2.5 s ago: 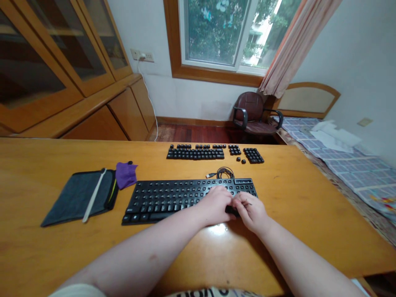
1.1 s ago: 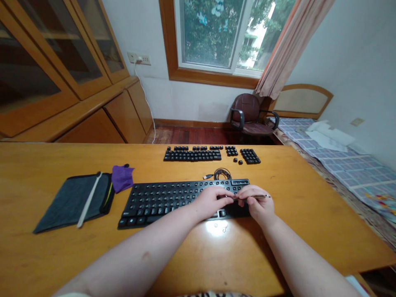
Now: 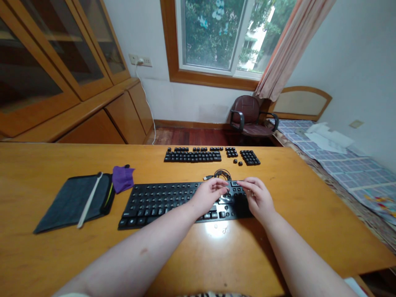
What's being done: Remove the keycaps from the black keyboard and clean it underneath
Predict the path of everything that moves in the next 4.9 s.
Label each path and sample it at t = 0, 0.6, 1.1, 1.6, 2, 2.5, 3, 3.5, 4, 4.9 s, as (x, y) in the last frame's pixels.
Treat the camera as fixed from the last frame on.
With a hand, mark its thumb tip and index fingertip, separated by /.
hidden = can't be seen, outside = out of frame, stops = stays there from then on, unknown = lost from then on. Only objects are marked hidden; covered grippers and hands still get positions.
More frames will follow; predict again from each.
metal tweezers: (246, 190) (253, 171) hidden hidden hidden (243, 162) (245, 162) (246, 195) (233, 201) (253, 201)
small black keycap: (235, 184) (245, 170) (235, 164) stops
left hand: (227, 191)/(228, 185) (225, 187)/(225, 181) (226, 190)/(226, 185) (226, 190)/(227, 186) (226, 190)/(227, 186) (226, 190)/(227, 186) (226, 191)/(227, 186) (215, 189)/(222, 183) (216, 190)/(224, 185) (220, 192)/(229, 192)
right hand: (244, 191)/(237, 185) (246, 172)/(243, 169) (237, 167)/(235, 166) (238, 165)/(237, 166) (239, 164)/(237, 164) (242, 164)/(240, 164) (244, 163)/(242, 162) (236, 192)/(239, 200) (223, 198)/(228, 207) (238, 197)/(237, 208)

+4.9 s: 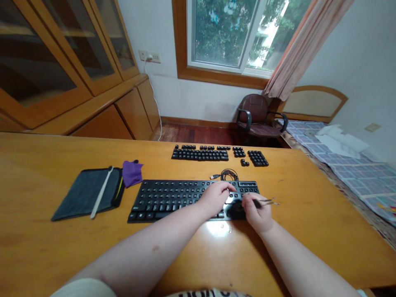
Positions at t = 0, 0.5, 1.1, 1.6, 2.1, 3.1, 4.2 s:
metal tweezers: (262, 203) (260, 195) (261, 199) (263, 200) (264, 202) (259, 205) (249, 187)
small black keycap: hidden hidden hidden (239, 200) (241, 198) (236, 198) (239, 182)
left hand: (227, 192)/(236, 192) (238, 201)/(242, 195) (238, 205)/(243, 199) (238, 206)/(243, 201) (239, 202)/(243, 197) (237, 194)/(237, 193) (234, 183)/(228, 180)
right hand: (246, 198)/(244, 208) (248, 193)/(243, 196) (245, 200)/(242, 202) (248, 204)/(243, 203) (250, 203)/(244, 200) (241, 209)/(238, 204) (242, 187)/(238, 180)

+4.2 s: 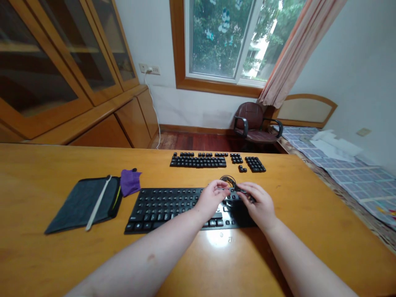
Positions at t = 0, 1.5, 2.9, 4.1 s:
metal tweezers: (247, 194) (262, 160) (229, 202) (232, 204)
small black keycap: (237, 188) (236, 171) stops
left hand: (232, 190)/(227, 186) (226, 188)/(228, 190) (221, 227)/(221, 202) (222, 225)/(223, 207)
right hand: (240, 193)/(237, 186) (262, 157)/(249, 160) (222, 202)/(221, 208) (223, 204)/(223, 211)

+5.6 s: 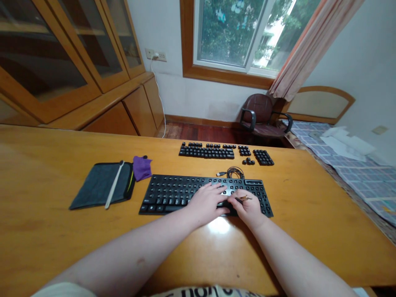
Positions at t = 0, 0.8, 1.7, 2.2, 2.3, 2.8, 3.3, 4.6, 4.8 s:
metal tweezers: (239, 200) (243, 197) (253, 188) (259, 184) (257, 182) (237, 190) (238, 159) (236, 159) (242, 156)
wide black keycap: (225, 203) (226, 202) (223, 194) (223, 190) (225, 188) (222, 191) (231, 159) stops
left hand: (229, 213)/(231, 198) (229, 211)/(232, 197) (222, 196)/(226, 193) (220, 191)/(224, 188) (220, 191)/(223, 186) (222, 193)/(226, 188) (219, 189)/(221, 178) stops
right hand: (231, 197)/(229, 202) (236, 193)/(234, 201) (255, 182)/(244, 189) (260, 179)/(249, 182) (252, 183)/(246, 177) (230, 195)/(224, 189) (235, 158)/(234, 158) (235, 161)/(233, 161) (239, 156)/(238, 154)

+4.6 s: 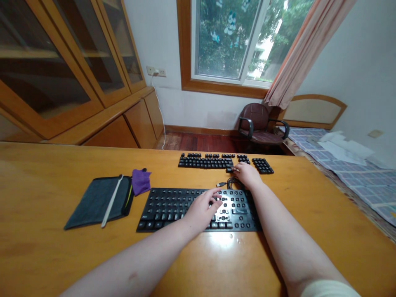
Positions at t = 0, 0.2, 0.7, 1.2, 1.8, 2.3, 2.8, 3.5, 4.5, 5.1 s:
black wired keyboard: (205, 209) (205, 209) (206, 210) (215, 211) stops
metal tweezers: (236, 169) (241, 166) (230, 189) (232, 182) (233, 175) (233, 175) (233, 175) (251, 161) (237, 203) (234, 201)
small black keycap: (229, 224) (229, 224) (229, 226) (241, 224) (241, 224) (242, 224) (242, 224) (242, 224) hidden hidden
left hand: (219, 202)/(221, 190) (220, 202)/(222, 190) (217, 200)/(221, 193) (230, 231)/(228, 198) (228, 235)/(228, 202) unknown
right hand: (234, 171)/(233, 171) (238, 165)/(237, 164) (226, 211)/(220, 190) (241, 210)/(231, 188) (230, 178)/(230, 171) (230, 178)/(230, 170) (229, 178)/(229, 170) (246, 162)/(242, 158) (232, 198)/(231, 206) (230, 198)/(231, 207)

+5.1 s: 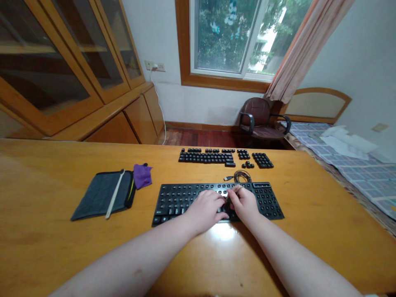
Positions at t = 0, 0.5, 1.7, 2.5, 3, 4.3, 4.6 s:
metal tweezers: (233, 194) (236, 203) (242, 195) (239, 200) (240, 201) (234, 192) (228, 162)
small black keycap: hidden hidden hidden hidden (224, 200) (223, 189) (230, 165)
left hand: (228, 217)/(228, 205) (226, 216)/(229, 204) (228, 215)/(229, 195) (223, 207)/(228, 202) (222, 201)/(225, 200) (218, 192)/(217, 184) (218, 191)/(218, 185)
right hand: (229, 191)/(230, 200) (228, 201)/(226, 206) (237, 191)/(236, 199) (226, 205)/(225, 205) (227, 201)/(224, 204) (227, 193)/(222, 187) (228, 165)/(226, 163)

